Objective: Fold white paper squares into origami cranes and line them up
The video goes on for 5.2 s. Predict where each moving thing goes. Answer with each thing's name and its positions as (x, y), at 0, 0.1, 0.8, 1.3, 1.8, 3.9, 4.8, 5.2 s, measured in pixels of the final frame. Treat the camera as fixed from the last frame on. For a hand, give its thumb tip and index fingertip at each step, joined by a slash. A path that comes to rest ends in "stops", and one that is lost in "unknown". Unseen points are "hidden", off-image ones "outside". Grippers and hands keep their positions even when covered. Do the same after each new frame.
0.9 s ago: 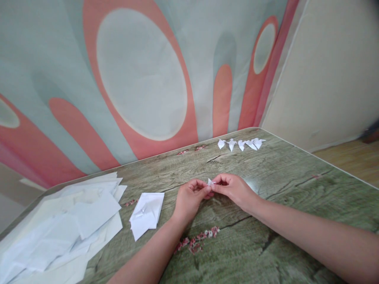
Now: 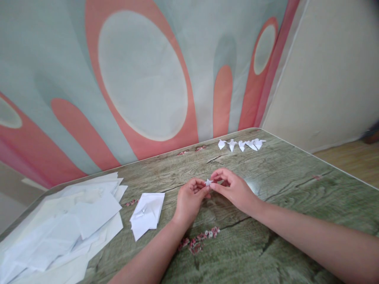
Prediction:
small white origami crane: (208, 183) (208, 183) (208, 188) (210, 190) (211, 193) (266, 145) stops
small stack of white paper squares: (147, 215) (147, 215) (147, 215) (147, 215) (147, 215) (147, 215) (147, 215) (176, 221)
left hand: (210, 187)/(207, 186) (210, 187)/(207, 187) (211, 193)/(208, 183) (212, 189)/(210, 188) (213, 195)/(212, 192) (213, 194)/(216, 194) (148, 197)/(150, 189) (177, 247)/(181, 219)
right hand: (212, 185)/(213, 179) (213, 184)/(212, 181) (211, 188)/(209, 187) (215, 188)/(214, 190) (212, 190)/(212, 194) (271, 144)/(273, 141) (277, 144)/(279, 141) (288, 140)/(282, 136)

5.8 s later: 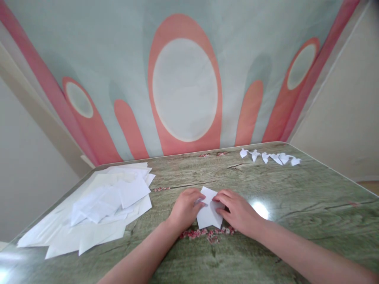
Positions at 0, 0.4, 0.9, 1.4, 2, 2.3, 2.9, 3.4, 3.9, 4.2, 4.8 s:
small stack of white paper squares: (210, 210) (208, 207) (203, 195) (162, 190) stops
small folded white paper square: (201, 201) (199, 190) (209, 211) (172, 192) (224, 195) (224, 194) (218, 189) (219, 190) (220, 192) stops
left hand: (204, 204)/(208, 199) (196, 192)/(199, 193) (204, 210)/(213, 208) (171, 192)/(167, 196) (221, 198)/(221, 200) (222, 195)/(219, 202) (221, 193)/(215, 193) (220, 193)/(220, 189) (221, 193)/(217, 189) (225, 197)/(220, 197) (223, 198)/(220, 199)
right hand: (220, 209)/(213, 204) (224, 208)/(219, 204) (227, 204)/(218, 202) (226, 202)/(220, 203) (224, 198)/(227, 204) (225, 197)/(229, 206) (230, 189)/(227, 187) (229, 194)/(226, 195) (226, 198)/(224, 195) (228, 194)/(226, 191) (228, 195)/(226, 194)

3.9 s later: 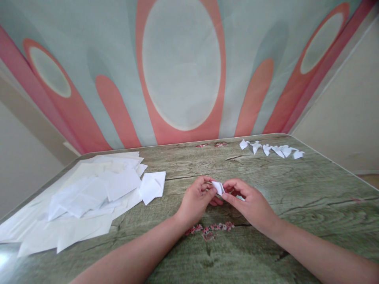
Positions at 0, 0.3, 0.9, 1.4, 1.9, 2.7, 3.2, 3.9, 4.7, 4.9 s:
small folded white paper square: (218, 188) (217, 188) (217, 190) (218, 191) (220, 194) (222, 193) (222, 195) stops
left hand: (219, 189)/(215, 184) (223, 193)/(217, 192) (221, 194)/(217, 194) (224, 197)/(224, 186) (225, 194)/(223, 190) (221, 195)/(219, 190) (222, 196)/(223, 197) (220, 196)/(222, 202) stops
right hand: (224, 194)/(222, 190) (226, 190)/(224, 186) (227, 191)/(224, 190) (225, 194)/(223, 194) (224, 193)/(225, 196) stops

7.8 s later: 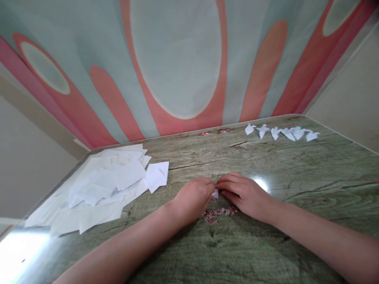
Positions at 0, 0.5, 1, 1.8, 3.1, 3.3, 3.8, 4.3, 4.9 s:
right hand: (225, 191)/(215, 191) (222, 195)/(216, 200) (225, 201)/(217, 200) (226, 201)/(216, 199) (216, 195)/(219, 201) (218, 195)/(221, 201) (218, 194)/(221, 200) stops

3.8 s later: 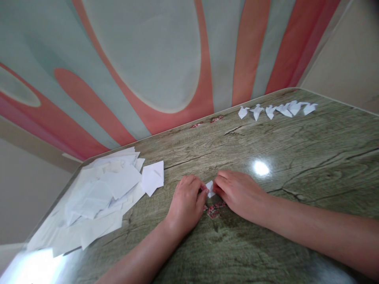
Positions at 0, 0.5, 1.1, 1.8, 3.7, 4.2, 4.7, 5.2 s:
left hand: (206, 190)/(207, 194) (207, 189)/(207, 193) (207, 190)/(206, 193) (206, 190)/(207, 191) (209, 196)/(207, 194) (210, 193)/(207, 188) (208, 193)/(208, 188) (205, 200)/(213, 196)

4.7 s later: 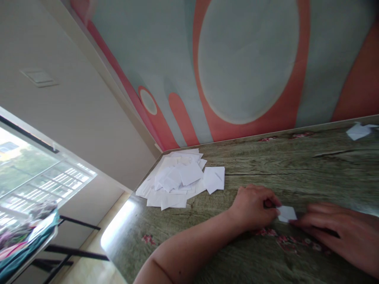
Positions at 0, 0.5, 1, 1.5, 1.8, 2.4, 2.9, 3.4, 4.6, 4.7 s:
small folded white paper square: (287, 214) (284, 211) (285, 210) (293, 212) stops
left hand: (279, 212)/(279, 207) (275, 218)/(285, 218) (283, 220)/(288, 216) (291, 221)/(300, 219) (292, 221)/(297, 219) (286, 224)/(293, 228) (288, 227)/(306, 225) (284, 219)/(302, 221) (287, 227)/(299, 229) (286, 226)/(306, 225)

